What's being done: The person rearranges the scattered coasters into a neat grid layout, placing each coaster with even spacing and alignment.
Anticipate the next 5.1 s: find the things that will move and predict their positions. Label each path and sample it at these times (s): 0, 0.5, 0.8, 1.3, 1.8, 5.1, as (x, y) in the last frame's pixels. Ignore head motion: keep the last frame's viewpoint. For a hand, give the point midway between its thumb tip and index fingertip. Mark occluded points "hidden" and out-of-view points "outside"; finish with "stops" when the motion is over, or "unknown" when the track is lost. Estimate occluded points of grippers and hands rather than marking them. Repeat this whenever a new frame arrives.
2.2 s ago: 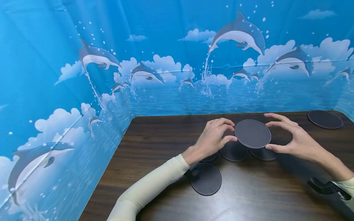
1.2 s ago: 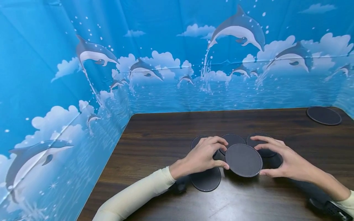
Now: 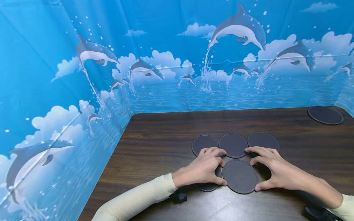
left hand: (221, 177) (221, 177) (221, 176) (221, 176) (234, 155) (293, 121)
right hand: (247, 177) (246, 176) (246, 176) (246, 174) (258, 158) unknown

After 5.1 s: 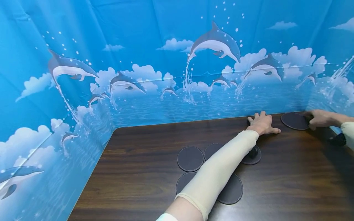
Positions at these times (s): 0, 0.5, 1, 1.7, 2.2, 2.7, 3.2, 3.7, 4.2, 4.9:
round dark gray coaster: hidden (289, 125) (288, 126) (288, 127) (288, 128) (286, 124) (281, 124) (278, 134) (266, 147) (256, 175)

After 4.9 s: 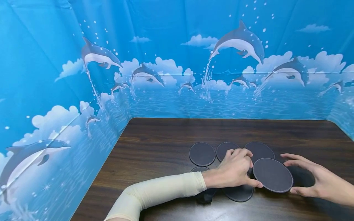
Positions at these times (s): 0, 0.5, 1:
round dark gray coaster: (273, 175) (273, 185) (273, 185)
left hand: (252, 179) (249, 192) (250, 191)
right hand: (279, 175) (279, 186) (278, 188)

